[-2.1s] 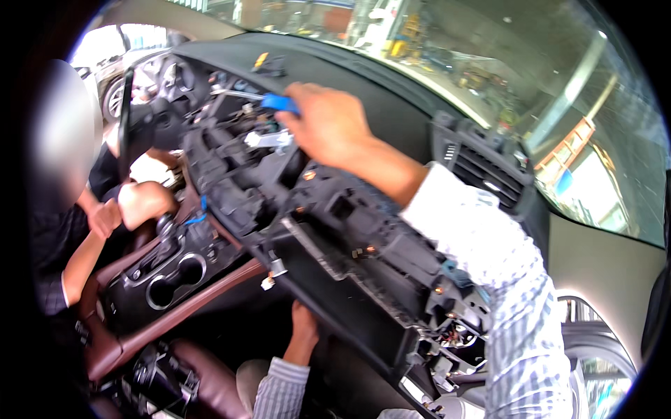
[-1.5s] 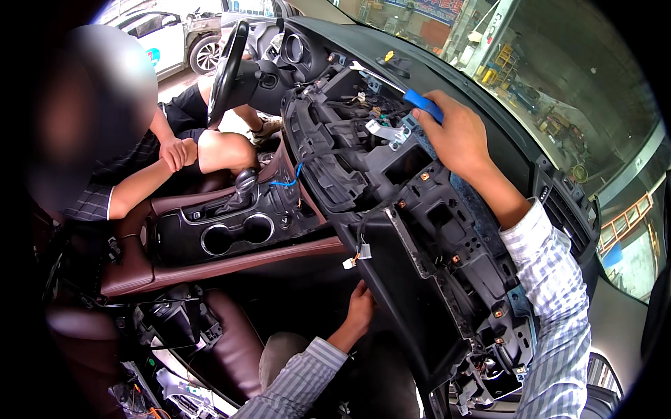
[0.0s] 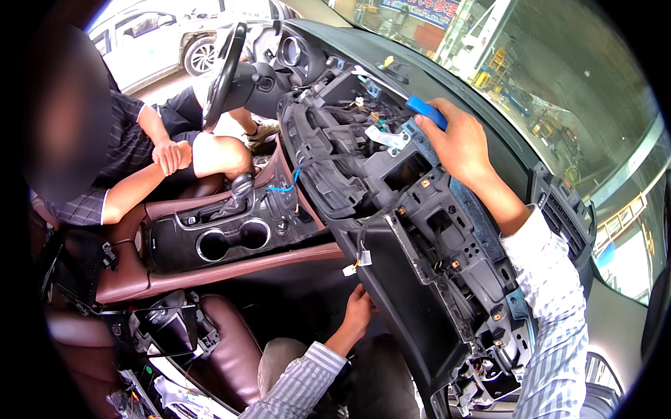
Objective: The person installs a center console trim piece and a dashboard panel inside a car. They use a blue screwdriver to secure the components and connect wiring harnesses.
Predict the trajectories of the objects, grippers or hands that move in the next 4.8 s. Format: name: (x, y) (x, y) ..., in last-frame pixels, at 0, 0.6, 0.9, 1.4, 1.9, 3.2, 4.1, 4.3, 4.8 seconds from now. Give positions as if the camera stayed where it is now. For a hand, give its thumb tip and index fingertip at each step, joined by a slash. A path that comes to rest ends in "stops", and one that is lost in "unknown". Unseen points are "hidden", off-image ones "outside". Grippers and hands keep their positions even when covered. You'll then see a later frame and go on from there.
blue-handled screwdriver: (413, 103) (428, 103) (424, 99) (429, 104) (420, 102) (407, 101) (423, 105) stops
left hand: (371, 287)/(377, 286) (377, 290)/(381, 288) (379, 285)/(384, 285) (381, 286)/(385, 284) (374, 285)/(379, 285) (356, 277)/(361, 275) (371, 271)/(376, 276) stops
right hand: (421, 119)/(428, 112) (435, 118)/(441, 109) (430, 113)/(438, 107) (433, 115)/(439, 106) (425, 114)/(432, 108) (415, 115)/(424, 106) (430, 118)/(436, 110) stops

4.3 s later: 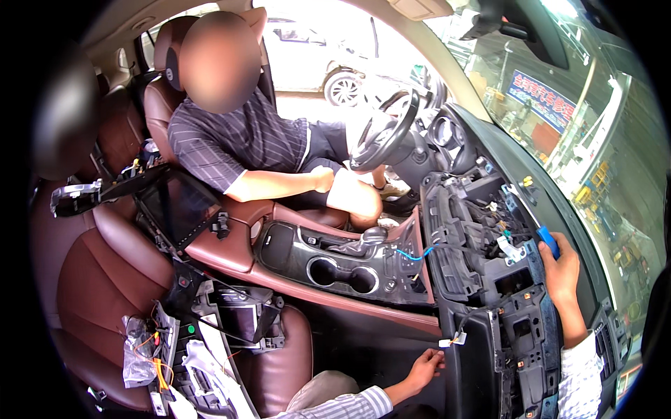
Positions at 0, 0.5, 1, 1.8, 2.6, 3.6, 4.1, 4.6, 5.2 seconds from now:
left hand: (441, 351)/(442, 357) (441, 353)/(442, 359) (435, 352)/(439, 355) (426, 350)/(431, 350) (403, 310)/(411, 313) (368, 303)/(369, 268) (372, 319)/(370, 317) (376, 321)/(376, 323) (382, 341)/(376, 261)

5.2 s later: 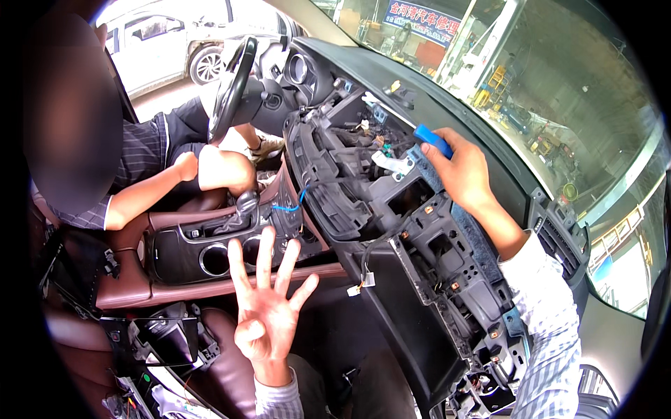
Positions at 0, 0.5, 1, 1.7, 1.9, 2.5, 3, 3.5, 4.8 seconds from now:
blue-handled screwdriver: (420, 132) (425, 133) (418, 130) (425, 128) (411, 132) (442, 127) stops
left hand: (259, 324)/(233, 233) (264, 314)/(238, 235) (254, 307)/(235, 236) (260, 298)/(246, 243) (260, 304)/(246, 260) (270, 291)/(267, 293) (262, 289)/(260, 292) (266, 287)/(263, 287) (283, 285)/(278, 284)
right hand: (427, 145)/(433, 137) (428, 146)/(434, 139) (426, 147)/(433, 138) (429, 142)/(435, 134) (422, 144)/(430, 132) (445, 138)/(450, 134) (443, 140)/(447, 135) (447, 143)/(448, 138) (441, 140)/(446, 134)

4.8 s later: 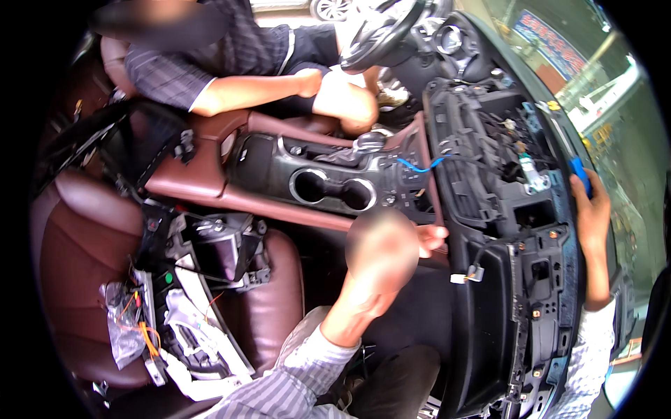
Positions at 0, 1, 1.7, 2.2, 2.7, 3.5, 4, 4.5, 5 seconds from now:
blue-handled screwdriver: (577, 164) (580, 168) (571, 164) (566, 162) (564, 162) (570, 163) (565, 154) (575, 162) (573, 161)
left hand: (414, 249)/(409, 245) (410, 245)/(404, 242) (397, 246)/(389, 240) (398, 244)/(391, 241) (405, 254)/(398, 247) (399, 274)/(396, 255) unknown
right hand: (574, 177)/(577, 173) (578, 179)/(579, 179) (569, 178)/(574, 173) (566, 178)/(570, 175) (564, 175)/(568, 171) (563, 176)/(569, 171) (563, 170)/(570, 167) (572, 171)/(576, 166) (571, 175)/(575, 173)

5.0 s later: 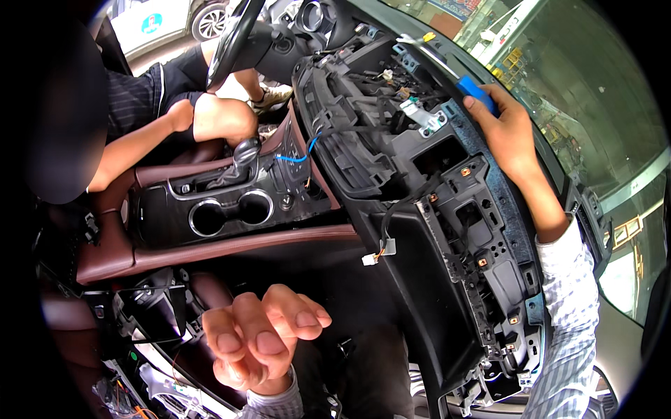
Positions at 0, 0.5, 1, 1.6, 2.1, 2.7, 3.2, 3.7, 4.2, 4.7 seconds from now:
blue-handled screwdriver: (465, 84) (457, 85) (453, 82) (453, 86) (445, 84) (480, 86) (469, 68) (464, 86) (453, 82) (455, 70)
left hand: (236, 372)/(221, 347) (258, 298)/(282, 271) (326, 236)/(336, 225) (322, 235)/(331, 228) (328, 230)/(337, 225) (342, 224)/(353, 219) (315, 227)/(326, 221) (325, 230)/(333, 227) (328, 229)/(332, 223) (324, 228)/(316, 213)
right hand: (467, 99)/(473, 96) (463, 101)/(469, 95) (460, 101)/(465, 95) (459, 103)/(466, 100) (458, 97)/(469, 87) (483, 96)/(487, 92) (472, 88)/(480, 87) (462, 100)/(470, 93) (462, 97)/(468, 92) (461, 90)/(468, 84)

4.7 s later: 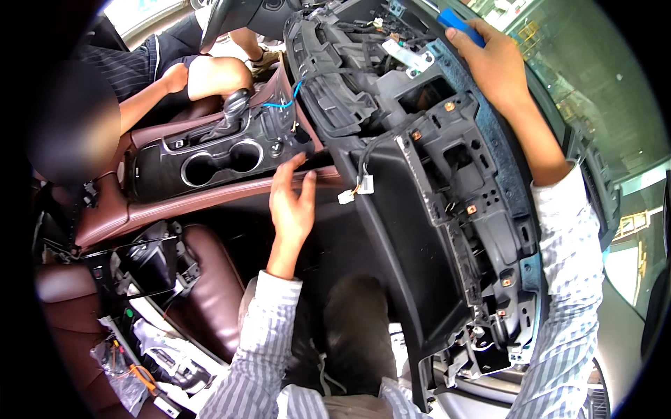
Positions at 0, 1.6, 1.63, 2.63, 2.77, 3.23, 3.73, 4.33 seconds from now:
blue-handled screwdriver: (446, 17) (447, 26) (454, 29) (457, 34) (454, 35) hidden hidden (478, 36)
left hand: (312, 175)/(305, 160) (320, 194)/(310, 174) (323, 194)/(313, 174) (270, 171)/(260, 171) (270, 171)/(261, 171) (264, 170)/(256, 166) (260, 171)/(250, 171) (273, 169)/(265, 172)
right hand: (452, 35)/(463, 32) (458, 43)/(468, 42) (457, 40)/(466, 40) (463, 46)/(468, 45) (461, 46)/(468, 45) (453, 32)/(463, 36) (457, 35)/(468, 36) (476, 48)/(482, 53)

